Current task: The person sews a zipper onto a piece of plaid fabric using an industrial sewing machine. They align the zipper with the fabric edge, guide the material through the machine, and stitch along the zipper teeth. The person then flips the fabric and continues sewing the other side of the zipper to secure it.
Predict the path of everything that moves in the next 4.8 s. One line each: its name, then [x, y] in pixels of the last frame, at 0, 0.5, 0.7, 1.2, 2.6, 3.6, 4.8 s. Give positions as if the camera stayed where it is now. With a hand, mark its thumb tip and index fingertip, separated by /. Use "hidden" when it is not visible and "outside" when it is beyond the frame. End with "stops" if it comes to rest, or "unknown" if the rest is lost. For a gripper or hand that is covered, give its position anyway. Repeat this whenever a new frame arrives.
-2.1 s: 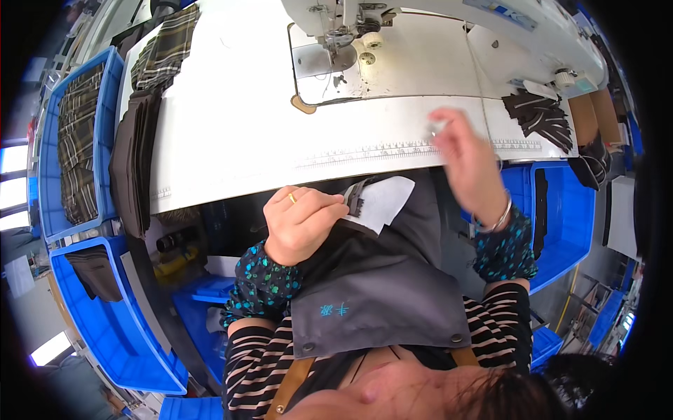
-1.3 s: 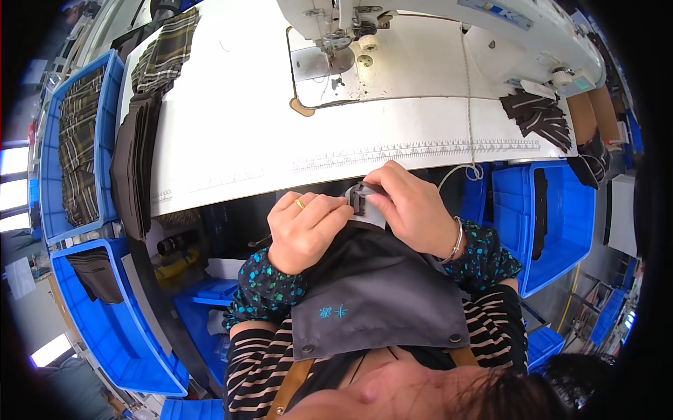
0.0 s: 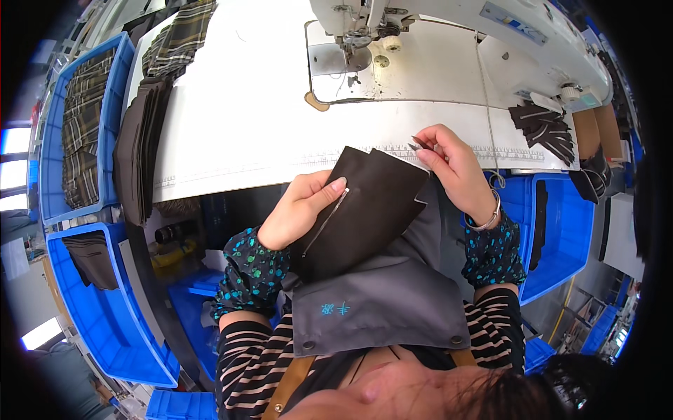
dark brown panel with sewn-in zipper: [357, 212] [364, 212] [368, 216] [543, 210] hidden hidden hidden
red-handled thread snips: [424, 146] [474, 105] [490, 92] stops
dark brown zipper: hidden hidden hidden hidden [545, 130] [383, 135] [360, 149]
olive plaid fabric piece: hidden hidden hidden hidden hidden [191, 25] [322, 133]
left hand: [341, 181]/[357, 189] [345, 189]/[350, 187] [354, 194]/[351, 194] [315, 161]/[323, 159] [321, 145]/[327, 147] [198, 34]/[191, 35] [308, 153]/[296, 124]
right hand: [420, 152]/[421, 142] [494, 96]/[500, 77] [440, 131]/[451, 101] [576, 238]/[578, 230] [562, 136]/[562, 125] [383, 114]/[377, 108] [366, 148]/[364, 141]

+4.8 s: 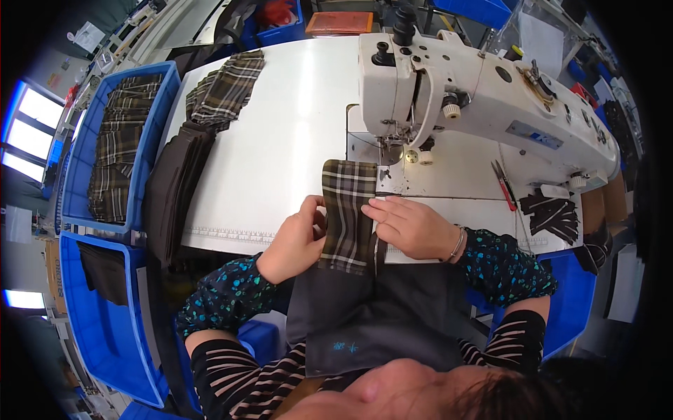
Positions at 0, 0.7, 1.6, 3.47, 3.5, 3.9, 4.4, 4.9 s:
dark brown zipper: [380, 236] [406, 224] [408, 228] hidden hidden [411, 274] [381, 219] [380, 215]
olive plaid fabric piece: [348, 217] [381, 222] [386, 226] [394, 199] [394, 198] [396, 200] [402, 196] [404, 213]
left hand: [334, 233]/[326, 205] [349, 202]/[365, 181] [366, 205]/[377, 177] [380, 185]/[375, 150] [381, 181]/[374, 146] [379, 208]/[382, 164] [374, 217]/[378, 163] [372, 209]/[384, 167]
right hand: [385, 235]/[385, 229] [391, 201]/[380, 186] [397, 196]/[390, 183] [387, 272]/[384, 249] [387, 272]/[384, 249] [393, 265]/[396, 248] [395, 213]/[385, 200] [393, 202]/[385, 180]

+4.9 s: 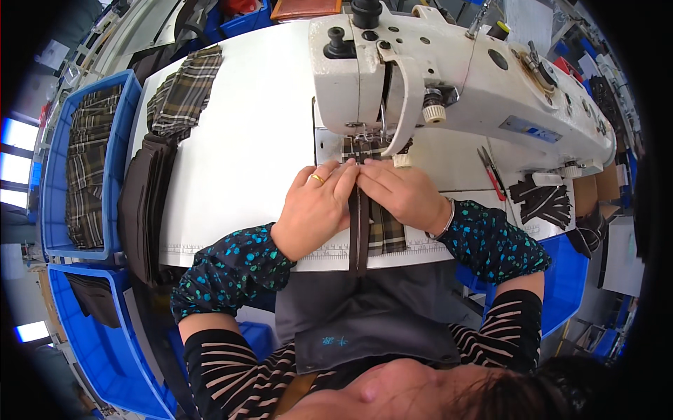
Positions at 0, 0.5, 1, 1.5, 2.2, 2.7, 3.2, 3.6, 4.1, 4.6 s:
dark brown zipper: [359, 213] [359, 217] [360, 209] [360, 209] [363, 210] [363, 207] [366, 192] stops
olive plaid fabric piece: [384, 210] [385, 216] [384, 214] [383, 213] [386, 216] [386, 213] [388, 190] stops
left hand: [349, 207]/[358, 162] [340, 216]/[356, 181] [344, 198]/[351, 163] [344, 197]/[351, 160] [348, 197]/[356, 162] [348, 189]/[356, 159] [354, 228]/[369, 206] [367, 263]/[370, 235] [367, 262]/[370, 242] [361, 259]/[371, 244]
right hand: [372, 198]/[361, 175] [375, 205]/[364, 164] [370, 205]/[362, 157] [370, 206]/[363, 157] [374, 207]/[367, 155] [375, 203]/[368, 153] [382, 256]/[380, 242] [385, 251]/[386, 242] stops

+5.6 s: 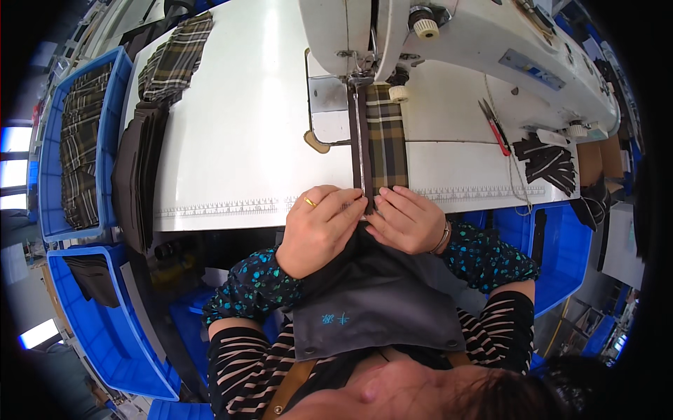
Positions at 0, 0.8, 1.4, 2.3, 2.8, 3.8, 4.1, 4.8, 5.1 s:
dark brown zipper: [360, 145] [360, 146] [362, 146] [361, 152] [361, 147] [361, 147] [361, 147] [354, 97] [354, 99]
olive plaid fabric piece: [387, 142] [388, 145] [389, 145] [382, 157] [382, 148] [382, 148] [382, 148] [390, 190] [390, 193]
dark brown panel with open slot: hidden hidden hidden hidden [135, 154] [135, 155] [131, 159] [324, 203] [323, 199]
left hand: [354, 216]/[364, 199] [356, 223]/[365, 209] [358, 225]/[367, 212] [353, 230]/[362, 213] [137, 181]/[137, 179] [136, 178]/[137, 173] [129, 178]/[126, 176] [356, 146]/[353, 114] [346, 117]/[330, 112]
right hand: [373, 227]/[371, 211] [376, 225]/[378, 214] [378, 228]/[377, 216] [366, 179]/[355, 123] [371, 175]/[362, 118] unknown

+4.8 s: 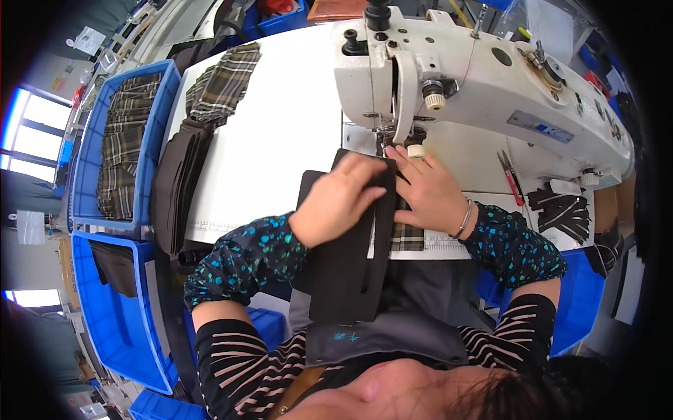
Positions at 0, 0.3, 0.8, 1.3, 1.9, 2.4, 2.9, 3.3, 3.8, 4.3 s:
dark brown zipper: [383, 144] [382, 146] [382, 235] [384, 233] [384, 212] [383, 202] stops
olive plaid fabric piece: [407, 233] [406, 236] [410, 239] [412, 239] [412, 240] [412, 238] [412, 239] [413, 239] [413, 240] [415, 217]
dark brown panel with open slot: [345, 239] [345, 236] [354, 226] [353, 226] [352, 221] [352, 204] stops
left hand: [379, 191]/[379, 162] [373, 163]/[360, 157] [365, 185]/[380, 155] [370, 176]/[378, 147] [368, 169]/[374, 142] [363, 148]/[363, 131] [371, 185]/[375, 157] [369, 185]/[379, 156] [368, 185]/[379, 157] [374, 186]/[378, 156]
right hand: [396, 218]/[394, 176] [391, 222]/[389, 175] [394, 219]/[398, 184] [390, 222]/[394, 185] [395, 218]/[389, 178] [396, 217]/[385, 175] [394, 220]/[386, 173] [394, 221]/[388, 174] [392, 221]/[387, 175] [400, 186]/[401, 164]

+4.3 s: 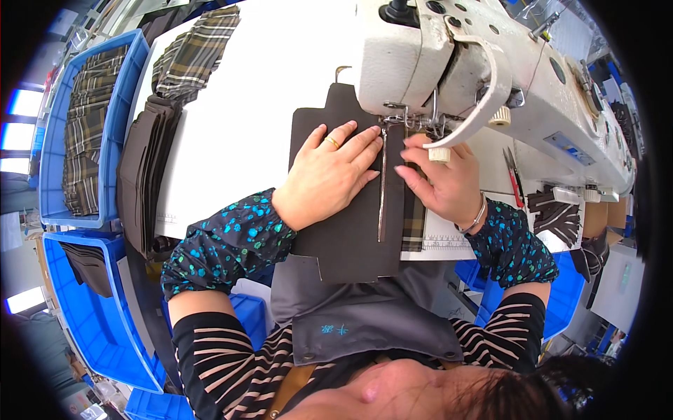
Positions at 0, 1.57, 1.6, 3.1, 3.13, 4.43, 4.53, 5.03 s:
dark brown zipper: [382, 189] [382, 175] [382, 176] [383, 176] [383, 176] [384, 180] stops
olive plaid fabric piece: [414, 212] [414, 223] [414, 227] [419, 178] [419, 178] [419, 216] stops
dark brown panel with open slot: [349, 194] [348, 178] [348, 180] [349, 179] [349, 179] [352, 194] stops
left hand: [369, 173]/[376, 139] [371, 247]/[379, 199] [371, 271]/[381, 225] [365, 236]/[369, 217] [369, 224]/[371, 198] [372, 202]/[373, 137] [372, 202]/[373, 137] [374, 203]/[383, 146]
right hand: [400, 176]/[403, 152] [402, 206]/[401, 170] [406, 213]/[405, 178] [399, 218]/[423, 215] [397, 206]/[418, 195] [385, 198]/[388, 148] [384, 198]/[387, 148] [385, 199]/[385, 140]

